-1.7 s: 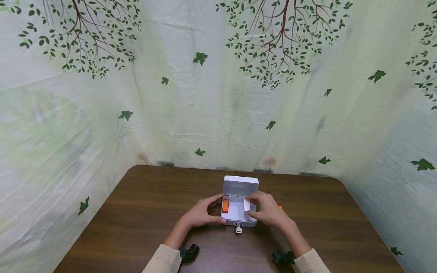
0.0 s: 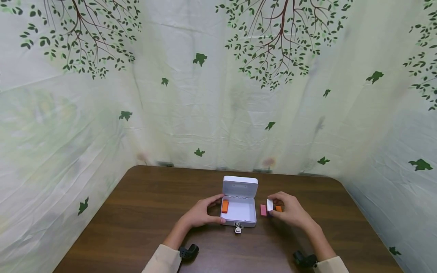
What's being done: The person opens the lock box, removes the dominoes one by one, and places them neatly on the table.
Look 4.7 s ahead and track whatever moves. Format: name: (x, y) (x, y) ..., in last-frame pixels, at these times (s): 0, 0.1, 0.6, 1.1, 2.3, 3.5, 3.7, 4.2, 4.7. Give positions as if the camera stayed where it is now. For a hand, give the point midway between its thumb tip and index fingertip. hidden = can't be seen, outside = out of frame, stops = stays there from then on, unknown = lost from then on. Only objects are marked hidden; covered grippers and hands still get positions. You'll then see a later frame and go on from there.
white domino: (270, 205) (272, 205) (277, 205) (282, 207) (287, 211) stops
right hand: (263, 206) (264, 205) (269, 206) (275, 208) (280, 212) (280, 211) (279, 209) (276, 204) (268, 203)

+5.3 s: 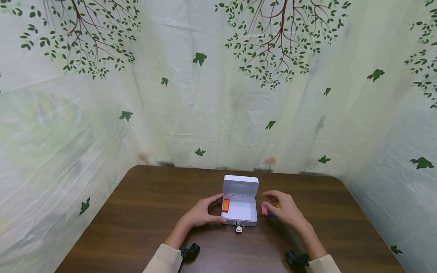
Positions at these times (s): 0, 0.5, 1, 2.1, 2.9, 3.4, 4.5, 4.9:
right hand: (257, 200) (248, 200) (241, 200) (226, 203) (220, 206) (220, 209) (224, 207) (228, 206)

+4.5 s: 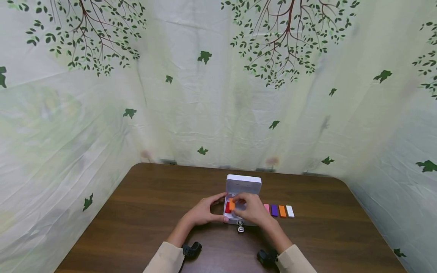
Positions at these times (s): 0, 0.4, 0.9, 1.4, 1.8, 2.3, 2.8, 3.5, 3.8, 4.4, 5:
orange domino: (232, 204) (236, 203) (244, 205) (250, 205) (258, 205) (271, 203) (279, 204) (292, 208) (296, 209) (299, 212) (300, 212)
right hand: (226, 206) (230, 206) (238, 206) (244, 206) (251, 207) (265, 205) (273, 206) (285, 209) (289, 211) (292, 214) (293, 214)

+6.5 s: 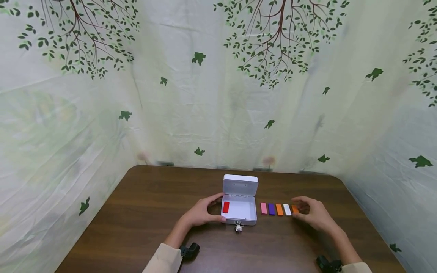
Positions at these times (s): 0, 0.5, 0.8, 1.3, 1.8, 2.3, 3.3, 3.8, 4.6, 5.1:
right hand: (285, 208) (277, 204) (272, 202) (260, 201) (248, 201) (236, 202) (223, 205) stops

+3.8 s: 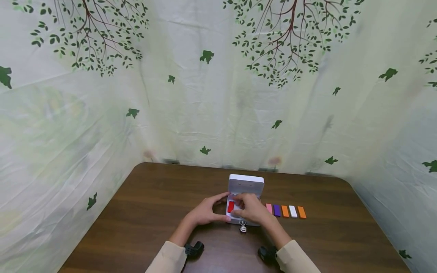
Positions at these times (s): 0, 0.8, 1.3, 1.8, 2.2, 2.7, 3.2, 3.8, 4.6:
red domino: (231, 206) (231, 207) (232, 206) (242, 203) (248, 202) (262, 200) (279, 201) (293, 205) (308, 209)
right hand: (226, 207) (226, 209) (226, 208) (236, 205) (243, 205) (256, 203) (272, 203) (287, 207) (301, 210)

